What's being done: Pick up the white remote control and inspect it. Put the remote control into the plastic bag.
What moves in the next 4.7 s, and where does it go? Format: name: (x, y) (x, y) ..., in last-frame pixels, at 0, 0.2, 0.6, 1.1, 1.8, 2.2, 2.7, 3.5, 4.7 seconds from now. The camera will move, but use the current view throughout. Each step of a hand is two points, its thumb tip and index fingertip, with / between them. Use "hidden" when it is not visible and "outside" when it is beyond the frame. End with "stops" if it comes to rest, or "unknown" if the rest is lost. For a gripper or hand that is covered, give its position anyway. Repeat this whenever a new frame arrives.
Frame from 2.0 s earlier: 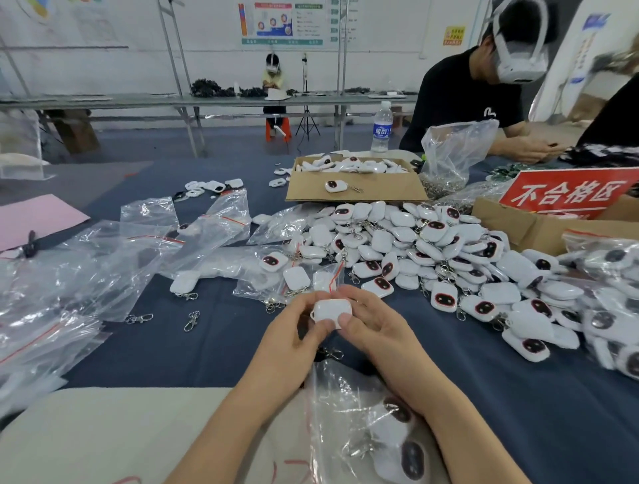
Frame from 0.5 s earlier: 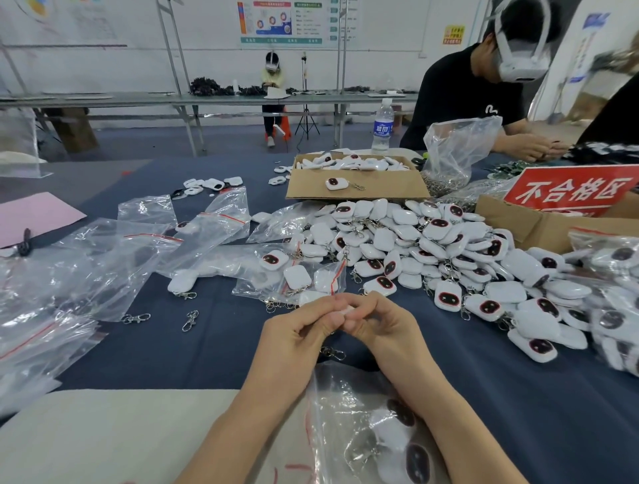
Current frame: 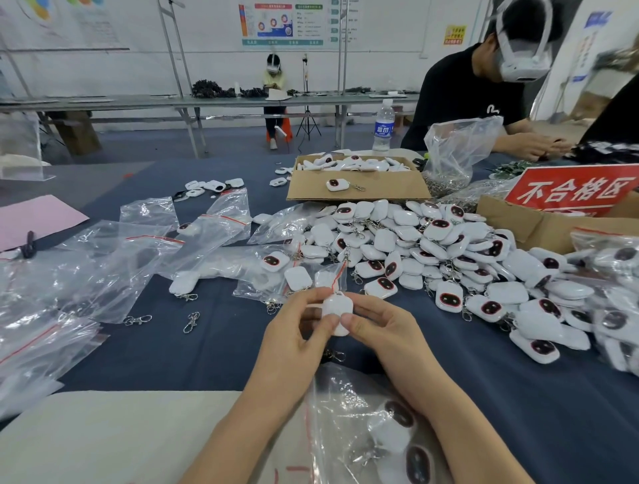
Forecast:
white keychain remote control: (337, 313) (337, 318) (342, 316) (333, 301) (342, 313) (343, 306) (331, 301) (300, 381) (376, 375)
clear zip bag holding remotes: (371, 426) (371, 426) (371, 426) (371, 426) (371, 426) (371, 426) (371, 426) (381, 422) (378, 408)
left hand: (332, 317)/(334, 291) (329, 317)/(332, 308) (338, 312)/(339, 306) (322, 305)/(330, 282) (322, 313)/(344, 301) (323, 308)/(341, 293) (328, 304)/(334, 281) (301, 367)/(311, 359) (285, 304)/(297, 307)
right hand: (342, 317)/(337, 294) (343, 320)/(337, 306) (348, 311)/(341, 305) (340, 306)/(338, 287) (347, 322)/(344, 309) (351, 310)/(345, 296) (337, 311)/(337, 288) (336, 336)/(328, 333) (329, 320)/(321, 304)

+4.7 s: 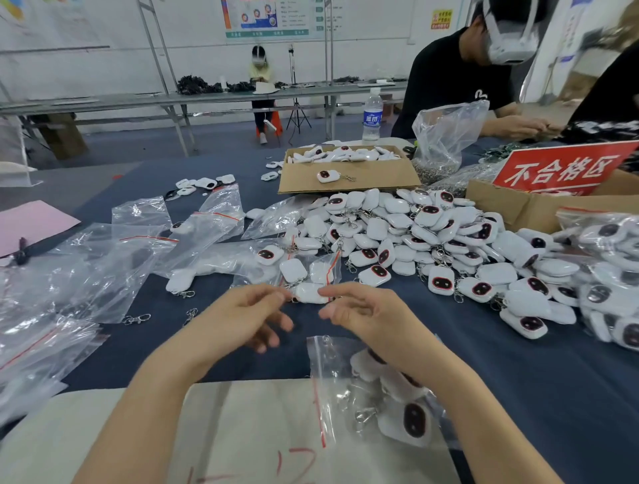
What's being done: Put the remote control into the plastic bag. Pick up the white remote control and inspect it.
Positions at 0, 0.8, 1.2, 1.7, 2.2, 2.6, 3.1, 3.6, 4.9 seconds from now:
white keychain remote control: (374, 275) (364, 279) (339, 301) (337, 307) stops
left hand: (280, 295)/(293, 298) (294, 310)/(317, 313) (342, 297)/(345, 287) (330, 303)/(338, 295) (331, 304)/(339, 299) (333, 303)/(340, 297) (339, 310)/(340, 295) (343, 316)/(342, 297) (331, 310)/(331, 303)
right hand: (324, 308)/(315, 293) (358, 281)/(372, 265) (333, 313)/(337, 284) (343, 302)/(337, 290) (342, 300)/(336, 292) (342, 298)/(337, 290) (343, 300)/(338, 293) (342, 305)/(338, 299) (346, 310)/(335, 289)

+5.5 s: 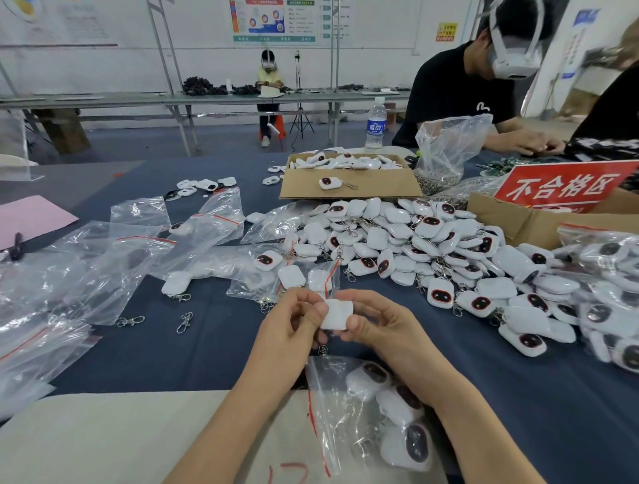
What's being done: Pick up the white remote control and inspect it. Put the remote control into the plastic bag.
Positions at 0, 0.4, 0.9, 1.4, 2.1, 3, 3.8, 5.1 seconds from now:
white keychain remote control: (335, 314) (343, 311) (333, 315) (335, 325) (320, 308) (353, 386) (358, 428) (358, 428)
white keychain remote control: (385, 262) (385, 262) (385, 262) (385, 262) (385, 262) (385, 262) (385, 262) (346, 315)
clear zip bag holding remotes: (371, 414) (371, 414) (371, 414) (371, 414) (371, 414) (396, 415) (379, 407) (371, 412)
left hand: (322, 304)/(327, 304) (332, 308)/(345, 301) (328, 319)/(346, 306) (328, 318)/(335, 309) (316, 319)/(322, 299) (328, 383)/(343, 368) (288, 361)/(310, 346) (341, 309)/(351, 300)
right hand: (344, 316)/(334, 295) (348, 313)/(341, 296) (344, 315)/(337, 305) (335, 318)/(336, 308) (359, 291)/(345, 295) (335, 336)/(324, 323) (319, 335)/(310, 327) (350, 309)/(335, 287)

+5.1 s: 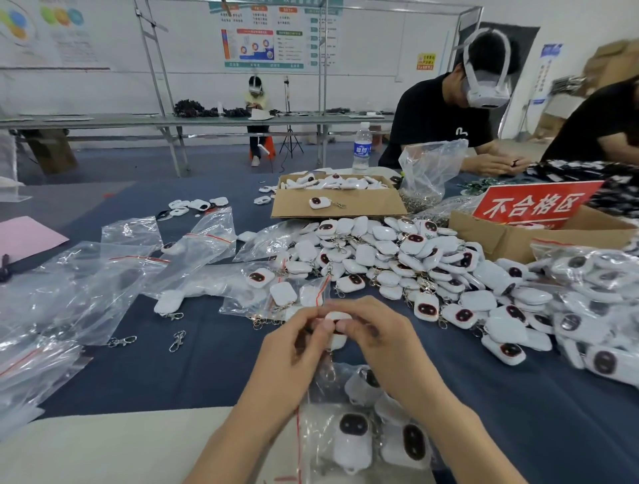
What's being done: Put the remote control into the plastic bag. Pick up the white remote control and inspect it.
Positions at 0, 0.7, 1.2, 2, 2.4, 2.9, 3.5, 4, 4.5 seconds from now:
white keychain remote control: (336, 328) (329, 328) (331, 327) (329, 329) (330, 324) (322, 319) (333, 327) (335, 334) (327, 333)
left hand: (331, 323)/(341, 314) (327, 327)/(328, 327) (327, 325)/(333, 319) (333, 335)/(332, 321) (325, 325)/(332, 314) (319, 321)/(330, 312) (320, 331)/(334, 321) (329, 337)/(335, 328) (314, 324)/(330, 312)
right hand: (340, 323)/(325, 302) (335, 323)/(332, 316) (337, 318)/(330, 313) (338, 322)/(329, 317) (339, 320)/(331, 313) (336, 327)/(336, 304) (340, 330)/(339, 317) (345, 340)/(343, 307) (339, 332)/(329, 310)

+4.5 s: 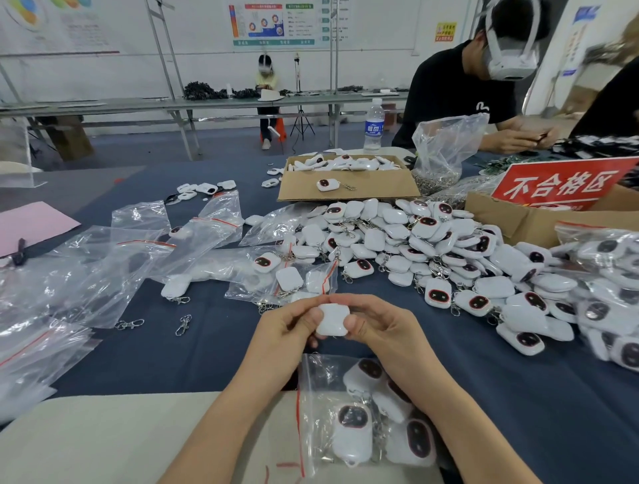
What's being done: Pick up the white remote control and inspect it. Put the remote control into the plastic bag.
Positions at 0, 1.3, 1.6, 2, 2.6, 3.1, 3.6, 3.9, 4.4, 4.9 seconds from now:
white keychain remote control: (332, 319) (339, 312) (337, 308) (272, 376) (334, 378) stops
white keychain remote control: (473, 302) (473, 302) (473, 302) (473, 302) (473, 302) (451, 295) (428, 287) (413, 282) (348, 304) (337, 308)
left hand: (319, 310)/(335, 298) (323, 314)/(332, 302) (319, 310)/(327, 299) (255, 368)/(266, 373) (284, 368)/(313, 358) (270, 291)/(288, 278) (277, 300)/(290, 285) (281, 299)/(293, 286) (333, 306)/(346, 307) (326, 308)/(331, 302)
right hand: (345, 318)/(334, 296) (352, 318)/(351, 288) (352, 311)/(350, 285) (343, 311)/(332, 304) (315, 353)/(307, 342) (442, 295)/(449, 266) (424, 299)/(425, 282) (422, 270)/(408, 266) (351, 321)/(342, 313) (354, 314)/(344, 297)

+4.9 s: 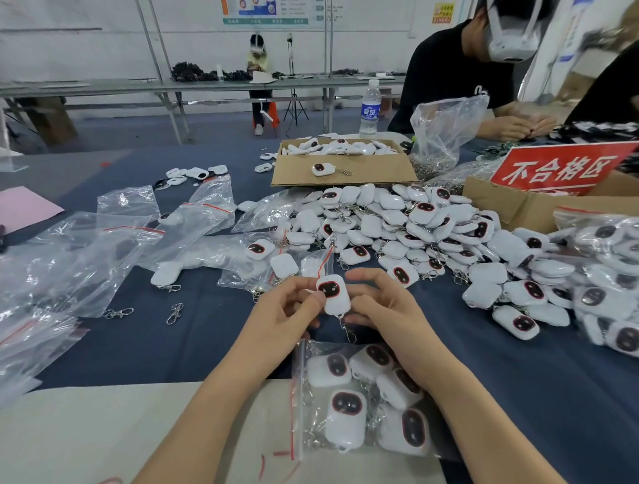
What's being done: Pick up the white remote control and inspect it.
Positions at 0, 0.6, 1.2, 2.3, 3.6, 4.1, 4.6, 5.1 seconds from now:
left hand: (322, 295)/(326, 289) (325, 302)/(336, 300) (325, 301)/(336, 296) (333, 311)/(340, 287) (321, 303)/(329, 294) (318, 294)/(333, 289) (325, 297)/(340, 288) (313, 289)/(331, 282)
right hand: (350, 301)/(340, 284) (337, 305)/(336, 299) (338, 299)/(336, 295) (339, 300)/(335, 292) (341, 305)/(335, 288) (341, 302)/(334, 286) (350, 294)/(341, 294) (342, 293)/(335, 288)

